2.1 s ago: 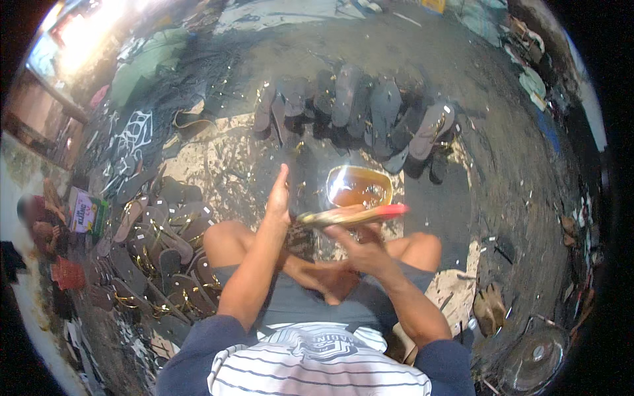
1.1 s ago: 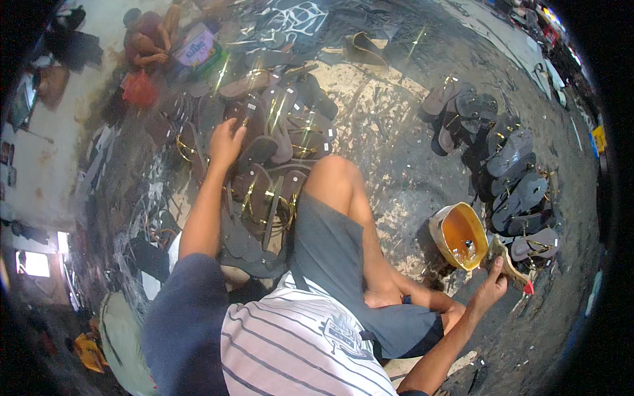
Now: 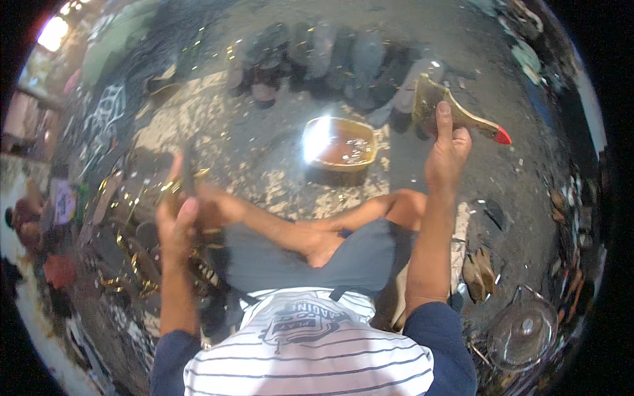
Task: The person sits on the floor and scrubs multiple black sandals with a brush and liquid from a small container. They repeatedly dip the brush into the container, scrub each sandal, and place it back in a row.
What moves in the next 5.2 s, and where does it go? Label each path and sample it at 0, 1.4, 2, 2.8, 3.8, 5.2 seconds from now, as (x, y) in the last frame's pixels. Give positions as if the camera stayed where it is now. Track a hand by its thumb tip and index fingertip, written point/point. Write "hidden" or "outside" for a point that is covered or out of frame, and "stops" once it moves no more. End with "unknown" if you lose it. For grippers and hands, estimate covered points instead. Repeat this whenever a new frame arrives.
wooden brush with red-tipped handle: (456, 112) (286, 144) (393, 149) (308, 136) (413, 167) (356, 114)
black sandal with gold straps: (188, 193) (268, 215) (257, 198) (280, 156) (352, 40) (352, 40)
left hand: (196, 202)/(198, 182) (217, 183)/(253, 163) (228, 198)/(268, 192) (244, 132)/(280, 124) (304, 42)/(312, 52) (188, 219)/(182, 207)
right hand: (437, 104)/(427, 103) (276, 174)/(274, 156) (392, 155)/(399, 148) (287, 175)/(287, 156) (392, 172)/(396, 159) (341, 127)/(344, 120)

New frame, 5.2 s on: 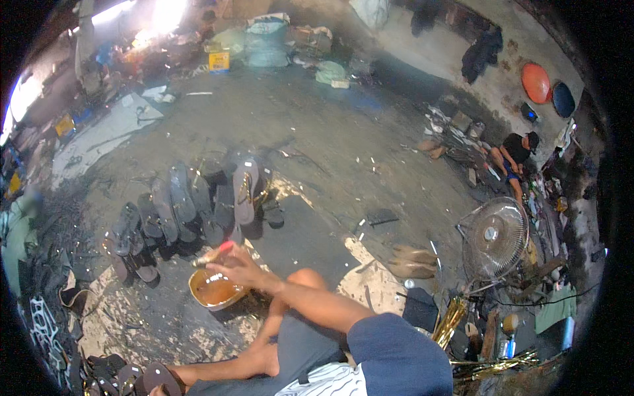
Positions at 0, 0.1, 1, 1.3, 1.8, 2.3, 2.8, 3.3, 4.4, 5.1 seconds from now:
wooden brush with red-tipped handle: (215, 253) (229, 257) (188, 327) (191, 322) (219, 260) (213, 305) (182, 300) (191, 347) (283, 240) (236, 245)
black sandal with gold straps: (161, 381) (166, 381) (197, 357) (199, 356) (226, 381) (167, 317) (179, 316) (165, 314) (151, 216) (151, 216)
left hand: (162, 394)/(151, 388) (180, 386)/(151, 376) (151, 347)/(170, 322) (153, 348)/(170, 324) (203, 394)/(225, 370) (146, 329)/(166, 307) (148, 322)/(165, 300) (146, 321)/(164, 300) (109, 326)/(129, 337) unknown
right hand: (211, 271)/(211, 264) (234, 271)/(234, 262) (185, 341)/(176, 328) (187, 337)/(181, 325) (219, 272)/(220, 262) (205, 307)/(206, 301) (187, 323)/(176, 316) (190, 343)/(179, 337) (275, 244)/(280, 246) (232, 256)/(239, 258)

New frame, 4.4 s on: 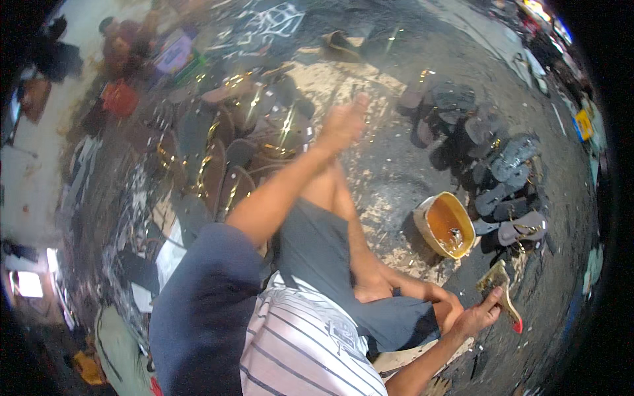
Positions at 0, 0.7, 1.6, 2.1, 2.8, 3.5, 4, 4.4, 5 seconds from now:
wooden brush with red-tipped handle: (501, 292) (492, 240) (504, 265) (443, 205) (437, 218) (452, 206) (484, 252) (456, 224) (409, 244)
black sandal with gold straps: hidden (171, 150) (309, 187) (370, 230) (369, 221) (361, 235) (356, 222) (407, 192) (408, 186)
left hand: (366, 102)/(359, 128) (209, 137)/(187, 118) (326, 206)/(319, 153) (381, 180)/(413, 192) (370, 173)/(408, 183) (367, 195)/(401, 215) (351, 206)/(377, 227) (409, 163)/(440, 182) (416, 169)/(449, 200)
right hand: (501, 287)/(493, 287) (483, 239)/(477, 241) (491, 269)/(498, 263) (423, 206)/(430, 197) (420, 215)/(427, 205) (439, 208)/(444, 205) (472, 252)/(479, 248) (434, 225)/(443, 213) (404, 244)/(414, 225)

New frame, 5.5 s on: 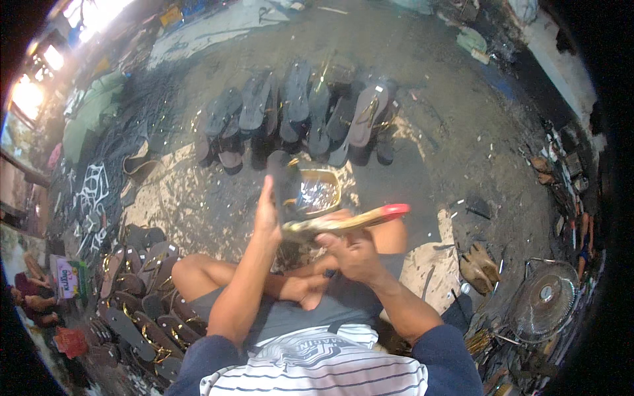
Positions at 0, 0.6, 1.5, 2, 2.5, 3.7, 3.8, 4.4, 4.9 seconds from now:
wooden brush with red-tipped handle: (343, 223) (374, 178) (323, 169) (347, 170) (292, 182) (270, 186) (291, 187) (354, 166) (275, 248)
black sandal with gold straps: (283, 193) (345, 107) stops
black sandal with gold straps: hidden hidden (120, 304) (185, 274) (216, 269) (240, 271) (240, 281) (221, 246) (214, 215)
left hand: (263, 168)/(295, 166) (144, 227)/(150, 229) (134, 317)/(115, 311) (209, 284)/(170, 262) (198, 246)/(222, 231) (211, 248)/(246, 227) (212, 262)/(252, 238) (203, 245)/(237, 226) (196, 207)/(230, 190)
right hand: (314, 244)/(311, 228) (355, 188)/(359, 178) (311, 183)/(316, 182) (337, 182)/(339, 170) (276, 192)/(276, 184) (256, 211)/(257, 197) (281, 200)/(284, 188) (347, 181)/(349, 173) (263, 259)/(254, 245)

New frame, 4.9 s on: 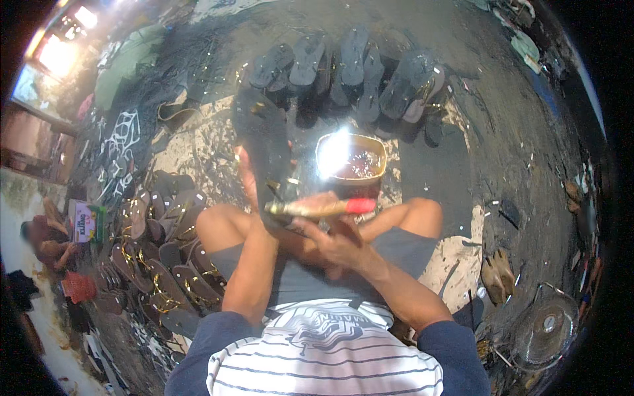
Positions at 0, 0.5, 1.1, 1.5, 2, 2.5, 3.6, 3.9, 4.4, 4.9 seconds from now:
wooden brush with red-tipped handle: (317, 207) (315, 140) (514, 212) (461, 168) (360, 142) (414, 156) (318, 160) (352, 150) (410, 132) (323, 192)
black sandal with gold straps: (265, 158) (309, 174) (440, 127) (427, 115) stops
black sandal with gold straps: hidden hidden hidden hidden (150, 196) (228, 224) (288, 226) (289, 259) (273, 174) (287, 158)
left hand: (238, 153)/(279, 139) (272, 156)/(309, 147) (425, 105)/(427, 115) (225, 145)/(233, 150) (146, 181)/(143, 180) (243, 231)/(224, 202) (250, 197)/(285, 184) (253, 245)/(298, 229) (249, 175)/(282, 166) (259, 152)/(299, 143)
right hand: (301, 217)/(296, 200) (309, 184)/(301, 174) (506, 211)/(509, 196) (459, 168)/(454, 177) (348, 152)/(355, 145) (412, 164)/(420, 155) (295, 188)/(299, 171) (351, 156)/(357, 150) (384, 148)/(386, 144) (306, 206)/(305, 187)

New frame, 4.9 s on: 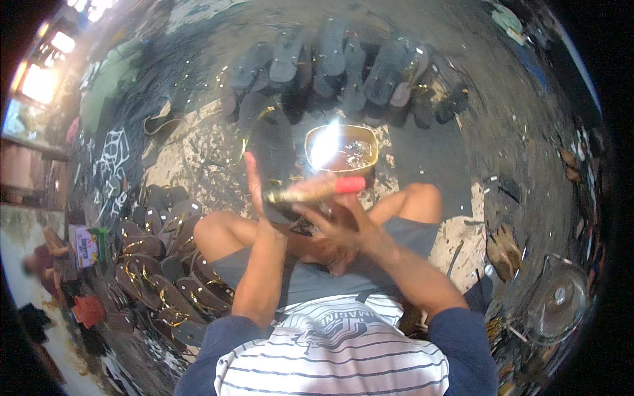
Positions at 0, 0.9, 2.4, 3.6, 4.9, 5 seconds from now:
wooden brush with red-tipped handle: (313, 190) (510, 203) (412, 129) (315, 136) (304, 160) (298, 148)
black sandal with gold straps: (271, 160) (434, 133) (421, 89) stops
black sandal with gold straps: hidden hidden (223, 238) (289, 227) (286, 175) (291, 176)
left hand: (244, 157)/(283, 143) (411, 113)/(424, 124) (238, 241)/(212, 209) (248, 201)/(287, 182) (251, 165)/(283, 151) (257, 163)/(287, 150)
right hand: (298, 206)/(294, 187) (491, 206)/(496, 184) (402, 137)/(404, 128) (301, 161)/(305, 160) (297, 189)/(288, 168) (291, 178)/(282, 161)

